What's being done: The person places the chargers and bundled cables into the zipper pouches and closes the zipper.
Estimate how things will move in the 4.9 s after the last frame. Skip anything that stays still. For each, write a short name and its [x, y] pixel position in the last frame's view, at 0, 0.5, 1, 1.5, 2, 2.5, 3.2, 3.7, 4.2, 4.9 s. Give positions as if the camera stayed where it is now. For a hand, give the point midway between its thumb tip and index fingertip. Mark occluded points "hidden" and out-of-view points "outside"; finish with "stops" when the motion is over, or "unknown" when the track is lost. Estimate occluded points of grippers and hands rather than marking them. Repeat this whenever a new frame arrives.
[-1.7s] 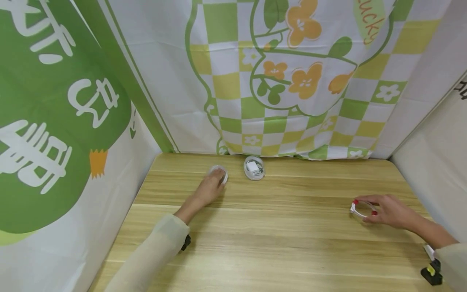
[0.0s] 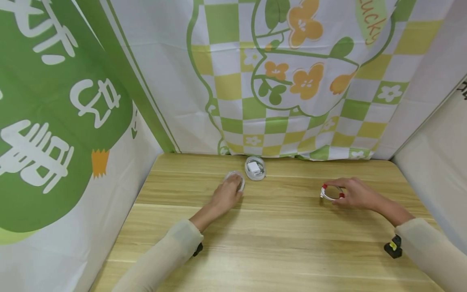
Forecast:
coiled white cable with red ties: [333, 192] [329, 191] [326, 189] [322, 186] [314, 183] [303, 181] [290, 177] [278, 172] [267, 169] [254, 170]
left hand: [235, 183] [237, 181] [236, 176] [233, 170] [227, 168] [223, 167] stops
right hand: [320, 192] [315, 190] [314, 188] [310, 186] [302, 183] [291, 181] [278, 177] [267, 174] [256, 170] [243, 171]

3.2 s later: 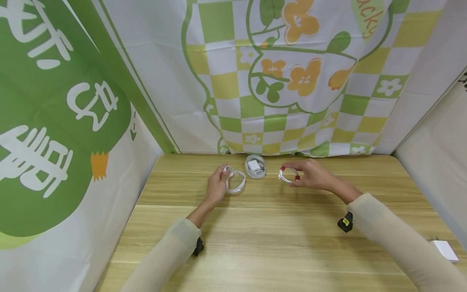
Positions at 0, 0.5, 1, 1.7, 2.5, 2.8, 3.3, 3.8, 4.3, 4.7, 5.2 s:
coiled white cable with red ties: [290, 174] [277, 170] [267, 168] [253, 168] [242, 172] [239, 174] [235, 177] [235, 180] stops
right hand: [278, 175] [267, 172] [256, 168] [243, 170] [232, 173] [229, 174] [226, 176] [226, 180] stops

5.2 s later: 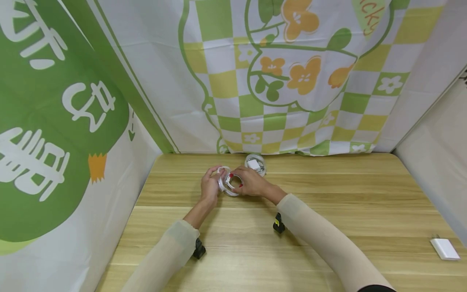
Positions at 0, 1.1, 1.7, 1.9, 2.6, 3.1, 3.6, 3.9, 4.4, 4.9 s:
right hand: [226, 181] [224, 181] [226, 181] [227, 181] [232, 180] [235, 181] [242, 182] [247, 183] [258, 185] [272, 189]

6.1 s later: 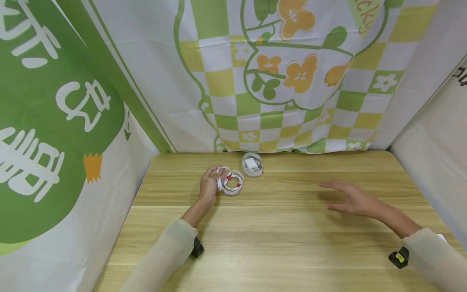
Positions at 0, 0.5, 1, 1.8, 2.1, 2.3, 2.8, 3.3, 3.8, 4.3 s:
right hand: [315, 195] [336, 201] [354, 205] [379, 217] [385, 221] [390, 224] [395, 232] [403, 235] [409, 238] [410, 241]

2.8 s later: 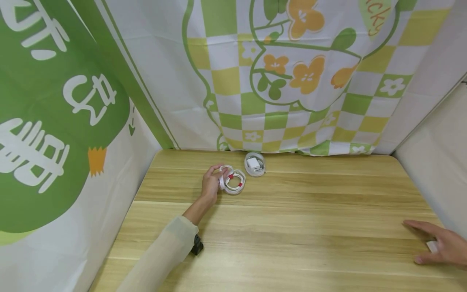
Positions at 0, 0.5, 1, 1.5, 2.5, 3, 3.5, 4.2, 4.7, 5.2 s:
white wall charger: [439, 250] [439, 250] [439, 250] [440, 250] [429, 240] [421, 233] [408, 223] [391, 212] [378, 207] [365, 201]
right hand: [396, 237] [404, 240] [411, 244] [412, 247] [405, 238] [397, 230] [385, 224] [372, 211] [361, 207] [349, 200]

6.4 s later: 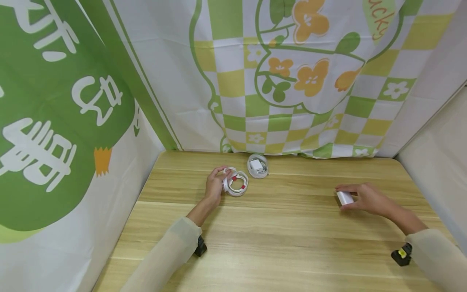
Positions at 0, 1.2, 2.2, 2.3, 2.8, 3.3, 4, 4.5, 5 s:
white wall charger: [345, 198] [322, 197] [306, 193] [304, 193] [294, 191] [285, 190] [272, 188] [262, 185] [252, 182]
right hand: [329, 197] [306, 197] [292, 192] [290, 192] [281, 190] [272, 190] [258, 187] [249, 186] [240, 183]

